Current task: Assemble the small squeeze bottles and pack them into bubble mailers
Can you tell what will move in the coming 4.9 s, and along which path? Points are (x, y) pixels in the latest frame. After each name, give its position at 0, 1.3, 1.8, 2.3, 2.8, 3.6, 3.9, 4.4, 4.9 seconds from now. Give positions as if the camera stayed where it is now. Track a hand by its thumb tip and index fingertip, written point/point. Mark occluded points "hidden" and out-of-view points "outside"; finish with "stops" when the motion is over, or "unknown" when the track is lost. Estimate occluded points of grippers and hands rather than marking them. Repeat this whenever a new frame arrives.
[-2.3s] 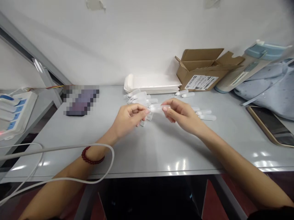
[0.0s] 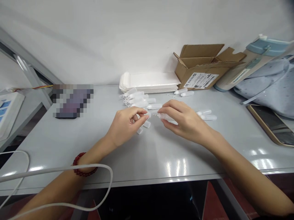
small translucent squeeze bottle: (165, 117) (165, 118) (165, 118) (165, 119) (163, 120) (160, 109) (159, 109) (158, 112) (158, 112)
left hand: (147, 117)/(147, 115) (150, 117)/(150, 120) (150, 117)/(149, 124) (150, 117)/(149, 125) (151, 118)/(149, 125) (145, 111)/(143, 118) (144, 110)/(141, 119) (144, 112)/(141, 120) (144, 113)/(142, 119)
right hand: (167, 118)/(158, 115) (167, 119)/(156, 115) (166, 118)/(156, 115) (166, 119)/(156, 116) (165, 119)/(157, 120) (165, 112)/(160, 107) (165, 111)/(160, 104) (163, 113)/(159, 107) (162, 114)/(158, 109)

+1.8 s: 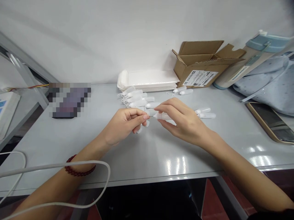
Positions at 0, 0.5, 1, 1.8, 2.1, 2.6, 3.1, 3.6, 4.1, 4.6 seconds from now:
small translucent squeeze bottle: (164, 117) (163, 117) (161, 119) (157, 107) (157, 107) (156, 110) (156, 111) (158, 108) (149, 106) (138, 103)
left hand: (148, 115)/(148, 123) (148, 115)/(147, 124) (149, 116)/(147, 124) (143, 109)/(141, 116) (142, 108)/(139, 117) (142, 110)/(139, 119) (142, 112)/(141, 118) (141, 108)/(143, 117) (135, 106)/(134, 112) (130, 102)/(130, 104)
right hand: (164, 117)/(154, 114) (164, 117)/(155, 114) (163, 117)/(155, 118) (163, 110)/(158, 106) (163, 109)/(159, 102) (161, 111)/(157, 106) (161, 113)/(157, 107) (166, 108)/(160, 103) (169, 106)/(160, 104) (189, 95)/(184, 90)

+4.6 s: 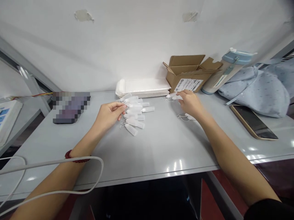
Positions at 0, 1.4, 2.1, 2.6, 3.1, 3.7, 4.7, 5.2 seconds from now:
small translucent squeeze bottle: (178, 97) (155, 112) (153, 114) (153, 115) (152, 117) (149, 120) (150, 112) (137, 113)
left hand: (128, 107)/(128, 109) (140, 114)/(142, 114) (142, 115)/(142, 120) (141, 114)/(141, 122) (143, 117)/(141, 124) (145, 121)/(143, 127) (137, 112)/(136, 120) (129, 109)/(128, 114)
right hand: (181, 100)/(176, 96) (154, 115)/(152, 112) (153, 117)/(149, 114) (153, 117)/(148, 116) (153, 118)/(148, 119) (154, 121)/(149, 125) (153, 122)/(153, 110) (170, 105)/(168, 95)

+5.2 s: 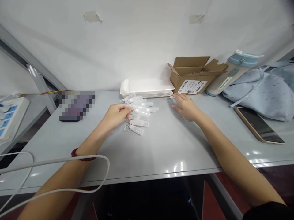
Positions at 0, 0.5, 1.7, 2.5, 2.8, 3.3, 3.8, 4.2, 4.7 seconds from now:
small translucent squeeze bottle: (173, 97) (175, 97) (159, 110) (160, 113) (158, 114) (157, 116) stops
left hand: (133, 109)/(132, 114) (131, 105)/(129, 112) (143, 115)/(144, 115) (146, 117)/(147, 125) (147, 117)/(148, 124) stops
right hand: (174, 105)/(171, 96) (177, 103)/(173, 96) (161, 113)/(156, 112) (160, 117)/(154, 116) (159, 118)/(152, 117) (158, 120)/(152, 120) stops

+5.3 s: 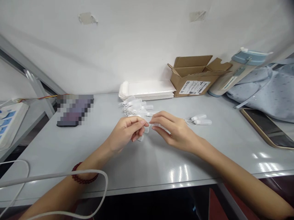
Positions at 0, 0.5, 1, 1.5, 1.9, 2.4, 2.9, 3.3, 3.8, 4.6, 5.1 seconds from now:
small translucent squeeze bottle: (157, 125) (156, 126) (159, 124) (154, 120) (154, 121) (155, 123) (136, 104) (136, 103) (136, 103) hidden hidden
small translucent squeeze bottle: (199, 117) (199, 117) (199, 117) (199, 117) (199, 117) (199, 117) (199, 117) (199, 117) (182, 110) (158, 120) (154, 123)
left hand: (146, 121)/(148, 128) (147, 123)/(145, 132) (146, 122)/(146, 130) (142, 121)/(142, 129) (143, 122)/(143, 130) (144, 123)/(144, 132) (128, 108)/(130, 113) (126, 106)/(128, 105) (132, 110)/(133, 108) (146, 123)/(148, 125) (146, 120)/(145, 127)
right hand: (157, 127)/(150, 125) (157, 128)/(149, 128) (156, 127)/(152, 121) (156, 125)/(152, 120) (156, 126)/(152, 121) (156, 125)/(152, 122) (183, 107)/(180, 107) (201, 115)/(195, 112) (180, 113)/(178, 112) (160, 120)/(157, 124) (159, 121)/(156, 127)

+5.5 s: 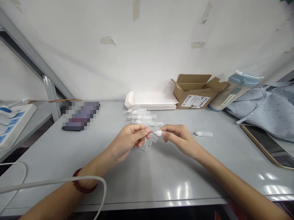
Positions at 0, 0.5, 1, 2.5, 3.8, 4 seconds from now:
small translucent squeeze bottle: (162, 133) (162, 133) (161, 133) (158, 135) (144, 123) (144, 123)
left hand: (150, 128)/(149, 139) (150, 128)/(147, 140) (150, 128)/(147, 139) (151, 131)/(149, 142) (136, 118)/(134, 115) (137, 119)/(136, 116)
right hand: (162, 134)/(159, 139) (162, 133)/(158, 138) (161, 133)/(159, 140) (157, 135)/(156, 145) (197, 133)/(193, 133) (203, 136)/(197, 133)

